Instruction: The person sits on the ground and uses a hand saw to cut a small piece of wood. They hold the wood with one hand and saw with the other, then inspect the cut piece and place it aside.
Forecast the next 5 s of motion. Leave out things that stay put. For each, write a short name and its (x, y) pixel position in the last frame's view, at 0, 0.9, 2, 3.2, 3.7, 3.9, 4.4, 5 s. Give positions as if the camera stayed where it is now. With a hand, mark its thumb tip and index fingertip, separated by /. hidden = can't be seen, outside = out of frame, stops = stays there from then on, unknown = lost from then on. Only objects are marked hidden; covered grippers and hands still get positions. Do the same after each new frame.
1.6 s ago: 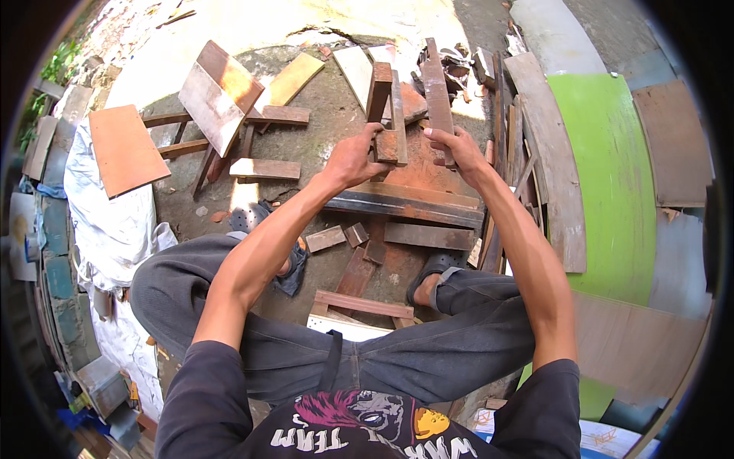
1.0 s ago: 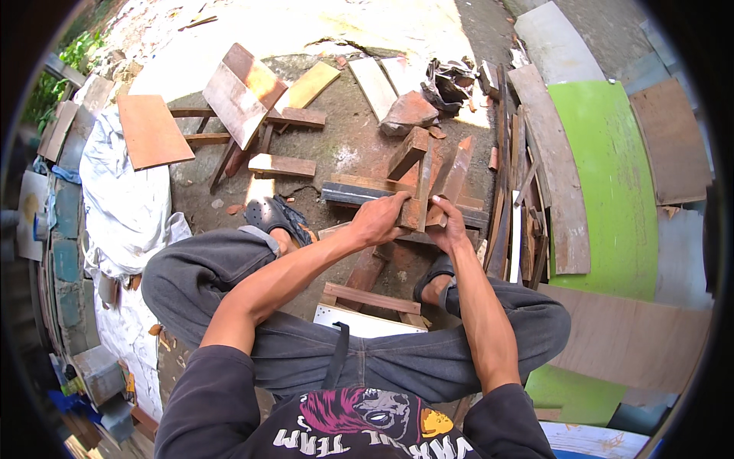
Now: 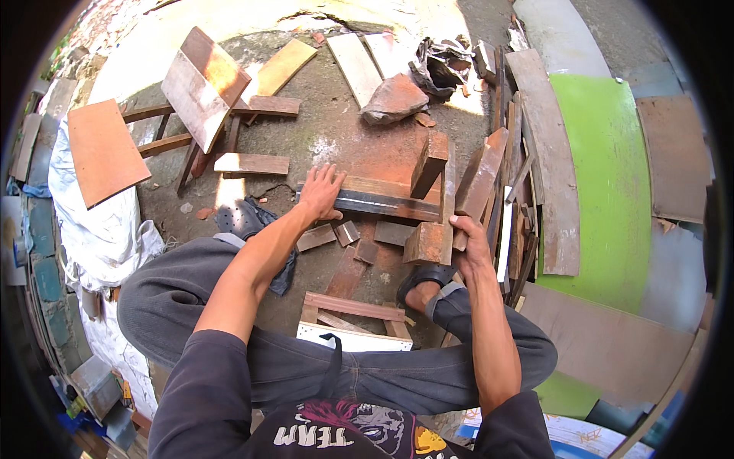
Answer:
wooden leg frame with thick blocks: (435, 199) (557, 272) (573, 265) (545, 236) (439, 214) (409, 214) (406, 227) (394, 214)
short brown plank with white line: (482, 184) (571, 263) (577, 265) (570, 236) (501, 195) (472, 194) (458, 188) (430, 134)
bundle of long wooden planks: (384, 200) (405, 198) (426, 193) (483, 149) stops
wooden leg frame with slim blocks: (249, 134) (249, 134) (249, 134) (243, 136) (252, 142) (251, 141) (253, 139) (283, 157)
left hand: (338, 217)/(343, 172) (366, 204)/(369, 175) (371, 214)/(375, 168) (290, 157)/(272, 163) (235, 153)/(235, 159) (230, 154)/(234, 159) (244, 153)/(243, 162) (302, 158)/(279, 170)
right hand: (455, 218)/(449, 211) (539, 293)/(537, 278) (544, 294)/(543, 276) (536, 276)/(530, 259) (478, 251)/(476, 231) (453, 248)/(454, 224) (442, 239)/(443, 222) (413, 194)/(421, 179)

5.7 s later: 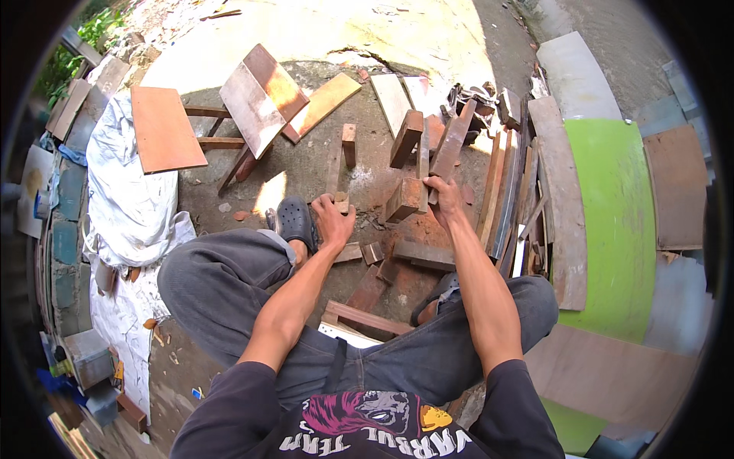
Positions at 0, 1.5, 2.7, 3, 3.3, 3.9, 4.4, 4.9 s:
wooden leg frame with thick blocks: (412, 164) (446, 149) (449, 163) stops
short brown plank with white line: (451, 146) (453, 169) (436, 159) (426, 157) (403, 152) (366, 173) (359, 186) (362, 183)
wooden leg frame with slim blocks: (341, 166) (362, 151) (359, 147) (359, 147) (359, 147) (359, 147) (350, 147) (351, 144)
left hand: (352, 207)/(330, 199) (352, 171)/(337, 187) (392, 212)/(343, 172) (392, 215)/(344, 173) (392, 214)/(344, 172) (374, 203)/(338, 174) (345, 194)/(320, 179) (335, 185)/(304, 162)
right hand: (427, 179)/(427, 172) (431, 193)/(431, 189) (416, 197)/(439, 186) (413, 198)/(438, 184) (405, 197)/(426, 174) (395, 207)/(402, 177) (397, 214)/(393, 182) (400, 213)/(396, 181)

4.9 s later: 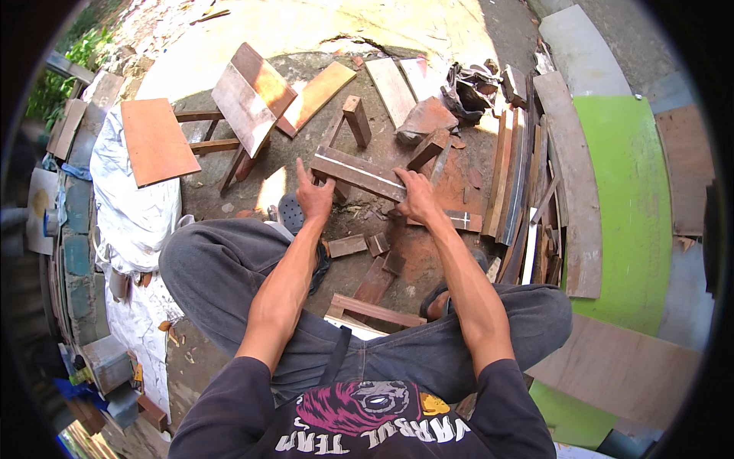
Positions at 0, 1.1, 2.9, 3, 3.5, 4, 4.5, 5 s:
short brown plank with white line: (360, 174) (364, 178) (368, 183) (368, 181) (378, 179) (380, 177) (372, 178) (370, 178)
left hand: (332, 178)/(298, 158) (319, 186)/(322, 140) (317, 184)/(326, 167) (316, 184)/(324, 167) (332, 185)/(334, 167) (331, 188)/(333, 164) (322, 186)/(324, 163) (320, 188)/(322, 164)
right hand: (401, 202)/(395, 170) (403, 212)/(418, 175) (408, 203)/(410, 179) (408, 200)/(410, 176) (422, 189)/(422, 166) (395, 195)/(440, 168) (390, 188)/(418, 171) (395, 192)/(419, 174)

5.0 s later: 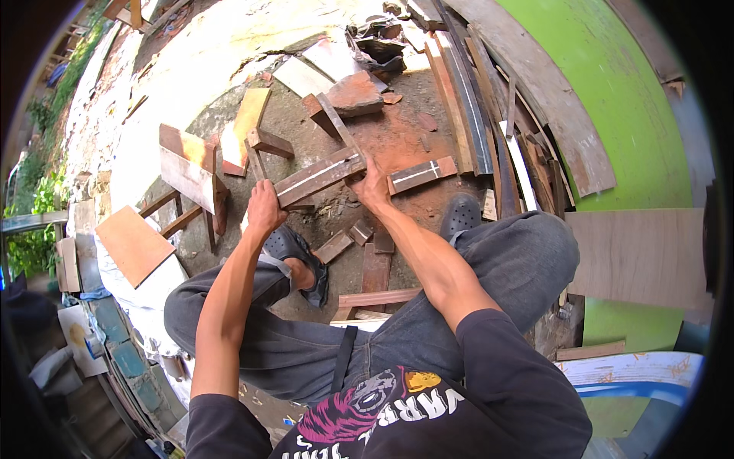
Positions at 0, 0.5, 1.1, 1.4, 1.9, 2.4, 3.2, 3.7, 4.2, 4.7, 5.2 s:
short brown plank with white line: (320, 177) (321, 176) (322, 175) (323, 174) (325, 173) (324, 173) (325, 170) (329, 169) (335, 165) (332, 166) (328, 169)
left hand: (281, 209)/(271, 188) (283, 207)/(272, 187) (287, 207)/(273, 186) (286, 205)/(274, 185) (288, 206)/(274, 186) (286, 206)/(275, 185) (291, 208)/(278, 185) (298, 201)/(286, 180) (298, 201)/(285, 178) (301, 205)/(282, 177) (288, 202)/(279, 181)
right hand: (350, 177)/(364, 148) (349, 179)/(365, 149) (348, 184)/(373, 149) (360, 180)/(372, 148) (368, 176)/(368, 153) (365, 177)/(367, 157) (371, 172)/(369, 150) (350, 154)/(354, 134) (359, 147)/(366, 144) (367, 150)/(364, 148) (365, 179)/(375, 139)

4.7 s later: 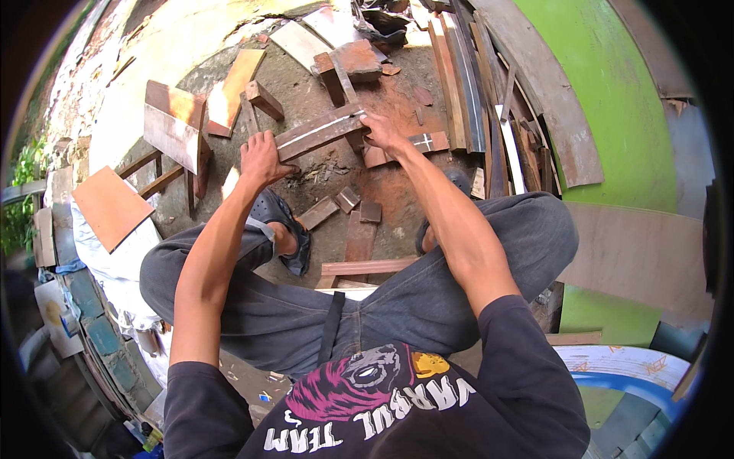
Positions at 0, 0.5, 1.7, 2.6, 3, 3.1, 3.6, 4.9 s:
short brown plank with white line: (319, 132) (315, 134) (317, 134) (315, 143) (306, 146) (304, 147) (297, 151) (300, 143)
left hand: (284, 170)/(267, 141) (271, 168)/(263, 145) (327, 124)/(302, 126) (362, 114)/(336, 127) (363, 131)/(337, 114) (360, 143)/(338, 115) stops
right hand: (357, 117)/(353, 116) (353, 145)/(365, 107) (347, 138)/(352, 102) (359, 141)/(363, 99) (363, 138)/(361, 101) (362, 139)/(359, 103) (361, 143)/(358, 118) (354, 125)/(355, 115)

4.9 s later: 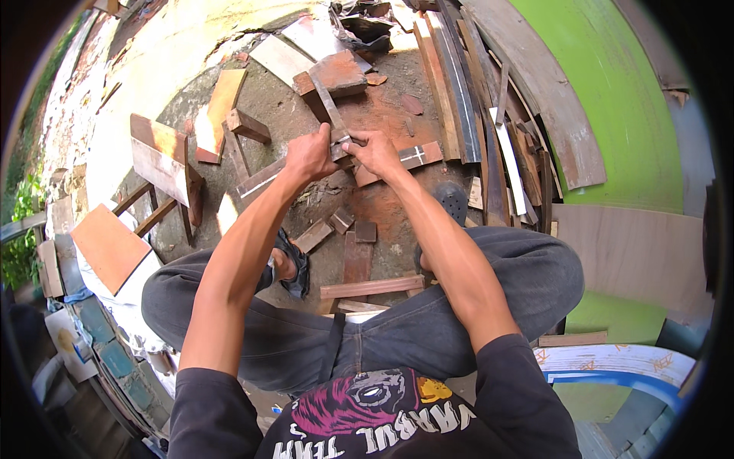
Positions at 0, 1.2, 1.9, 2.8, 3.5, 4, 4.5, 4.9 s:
short brown plank with white line: (289, 169) (297, 168) (295, 170) (298, 170) (309, 159) stops
left hand: (346, 162)/(322, 137) (332, 166)/(322, 135) (336, 164)/(321, 139) (330, 172)/(318, 141) (233, 179)/(231, 182) (277, 195)/(247, 168) (292, 186)/(257, 161) (290, 184)/(266, 170)
right hand: (343, 146)/(344, 134) (348, 145)/(353, 130) (355, 143)/(352, 135) (349, 144)/(348, 147) (348, 135)/(360, 142) (355, 129)/(367, 132) (353, 130)/(363, 137) (350, 131)/(361, 143)

